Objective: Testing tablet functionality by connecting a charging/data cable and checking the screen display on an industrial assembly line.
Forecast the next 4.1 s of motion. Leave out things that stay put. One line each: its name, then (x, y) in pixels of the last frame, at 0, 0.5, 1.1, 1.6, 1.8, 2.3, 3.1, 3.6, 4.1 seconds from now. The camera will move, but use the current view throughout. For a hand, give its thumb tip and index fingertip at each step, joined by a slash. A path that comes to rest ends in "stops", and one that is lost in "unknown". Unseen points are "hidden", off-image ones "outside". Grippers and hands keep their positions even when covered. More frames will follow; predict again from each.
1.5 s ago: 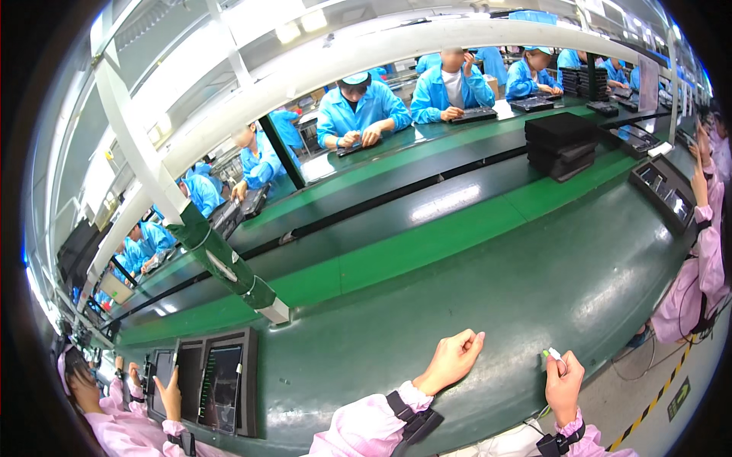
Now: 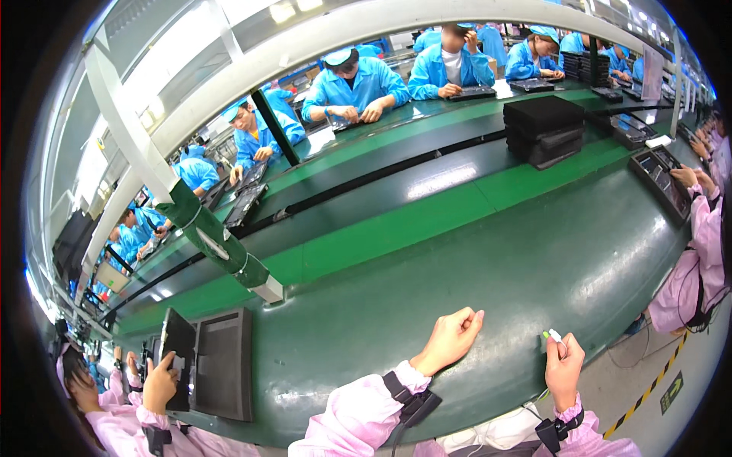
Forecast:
black foam tray: (661, 181) (661, 181) (661, 181) (619, 219) (618, 219) (552, 291) (454, 332) stops
black tablet: (657, 179) (657, 179) (657, 179) (600, 237) (601, 236) (521, 312) (412, 347) (410, 341) (427, 344)
black tablet: (670, 171) (670, 171) (670, 171) (637, 203) (636, 203) (583, 277) (510, 321) stops
green cable: (547, 335) (548, 335) (554, 338) (564, 351) (595, 353) (614, 358) (591, 322) stops
white earphone cable: (557, 336) (559, 336) (564, 345) (571, 365) (600, 369) (650, 337) (601, 329) (600, 331) (594, 335)
left hand: (482, 315)/(471, 328) (483, 314)/(473, 327) (479, 302)/(472, 318) (562, 259)/(534, 246) (560, 259)/(534, 245) (425, 334)/(397, 297) (462, 429)/(457, 400) (461, 424)/(446, 401) (464, 435)/(440, 412)

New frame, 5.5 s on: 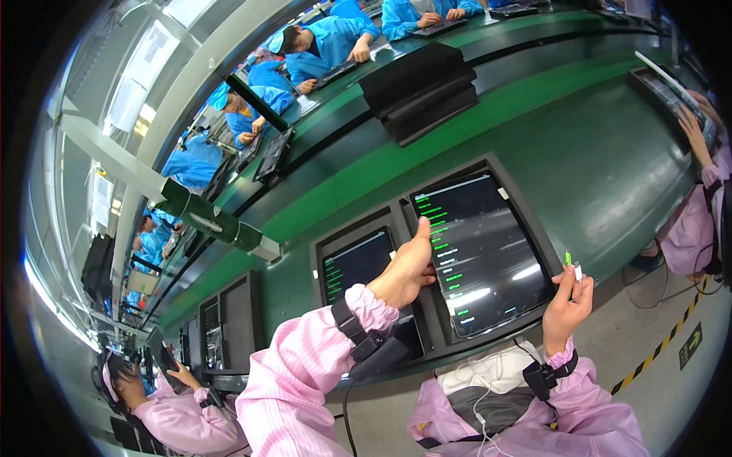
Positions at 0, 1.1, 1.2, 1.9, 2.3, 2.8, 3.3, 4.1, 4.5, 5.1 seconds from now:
black tablet: (483, 254) (488, 269) stops
green cable: (568, 259) (595, 265) (597, 264) (415, 383) (387, 382) (385, 377) (385, 375) (408, 390) stops
white earphone cable: (579, 273) (606, 281) (608, 280) (424, 400) (389, 398) (385, 397) (386, 387) (523, 353) (519, 347) (524, 344)
left hand: (433, 218)/(443, 247) (437, 242)/(443, 260) (438, 242)/(441, 258) (332, 261)/(325, 246) (338, 262)/(331, 246) (338, 262)/(331, 247) (345, 276)/(328, 246) (354, 251)/(336, 224) (454, 225)/(428, 194) (460, 256)/(430, 204)
right hand: (570, 269)/(567, 290) (595, 275)/(586, 296) (596, 274)/(587, 295) (430, 395)/(435, 397) (394, 400)/(402, 400) (387, 397)/(399, 402) (388, 392)/(401, 396) (517, 358)/(510, 367) (514, 353)/(511, 360) (516, 345)/(509, 362)

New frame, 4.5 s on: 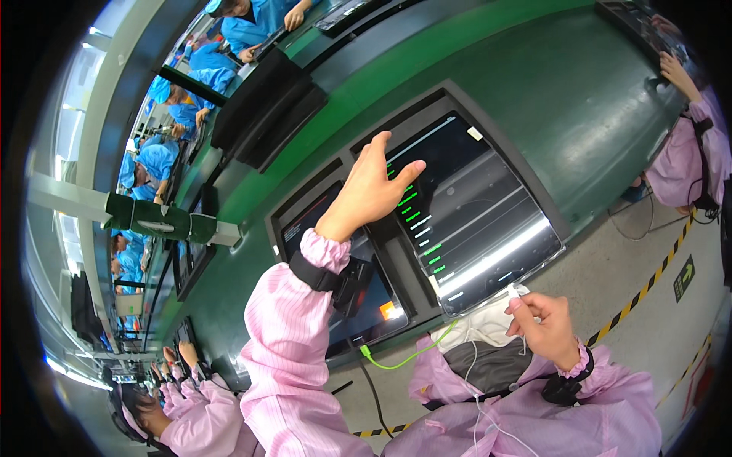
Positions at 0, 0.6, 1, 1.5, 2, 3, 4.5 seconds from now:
white earphone cable: (516, 296) (520, 292) (517, 292) (506, 359) (484, 365) (508, 337) (517, 294)
left hand: (419, 166)/(384, 136) (431, 201)/(387, 147) (429, 211)/(393, 147) (423, 221)/(389, 143) (418, 305)/(417, 244) (428, 302)/(423, 249) (428, 284)/(415, 250)
right hand: (512, 305)/(509, 313) (513, 296)/(507, 316) (514, 293)/(508, 311) (511, 385)/(505, 373) (483, 409)/(468, 406) (553, 298)/(553, 295) (514, 297)/(507, 312)

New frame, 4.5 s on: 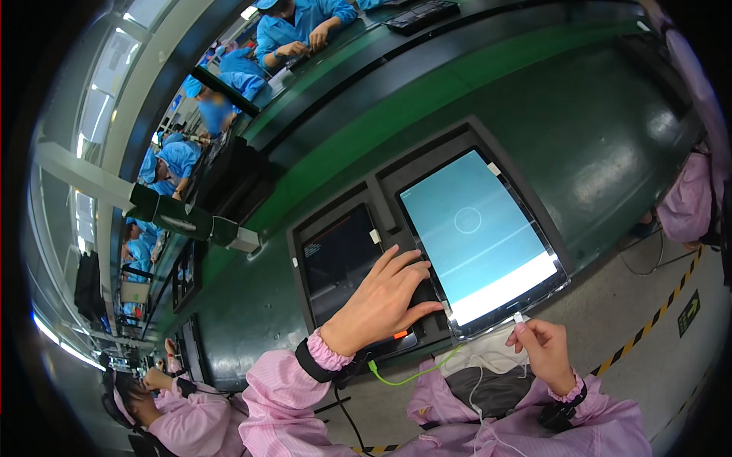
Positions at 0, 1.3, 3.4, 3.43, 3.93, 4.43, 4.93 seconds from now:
green cable: (406, 379) hidden (522, 319) (522, 318) (526, 329) stops
white earphone cable: (520, 323) (512, 344) (537, 323) (539, 320) (573, 336) (403, 379) (390, 369)
left hand: (438, 308)/(429, 276) (438, 351)/(425, 302) (446, 223)/(403, 177) (446, 226)/(405, 178) (453, 242)/(413, 174) (328, 256)/(304, 224) (329, 252)/(312, 231)
right hand: (518, 326)/(510, 340) (510, 350)/(503, 358) (524, 330)/(546, 338) (524, 330)/(547, 337) (568, 328)/(570, 330) (398, 388)/(415, 397) (387, 378)/(401, 389)

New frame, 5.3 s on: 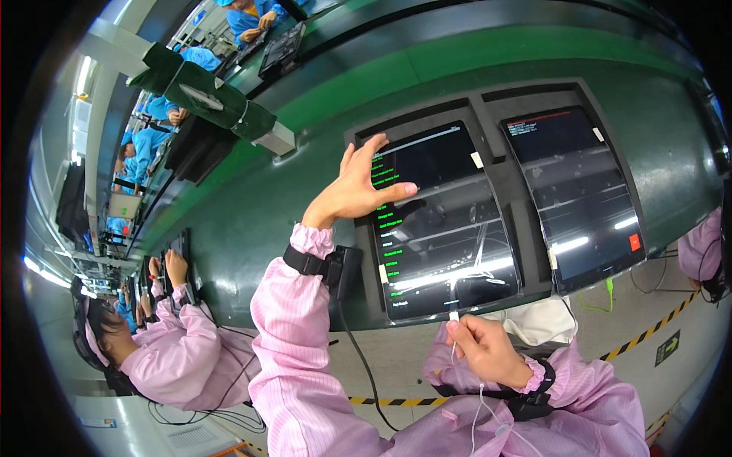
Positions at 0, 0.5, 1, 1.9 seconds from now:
white earphone cable: (454, 321) (466, 347) (488, 376) (477, 365)
left hand: (409, 188)/(379, 135) (405, 228)/(382, 140) (397, 283)/(358, 205) (385, 250)/(356, 209)
right hand: (451, 328)/(451, 344) (479, 339)/(479, 322) (497, 386)/(479, 376) (495, 353)/(483, 336)

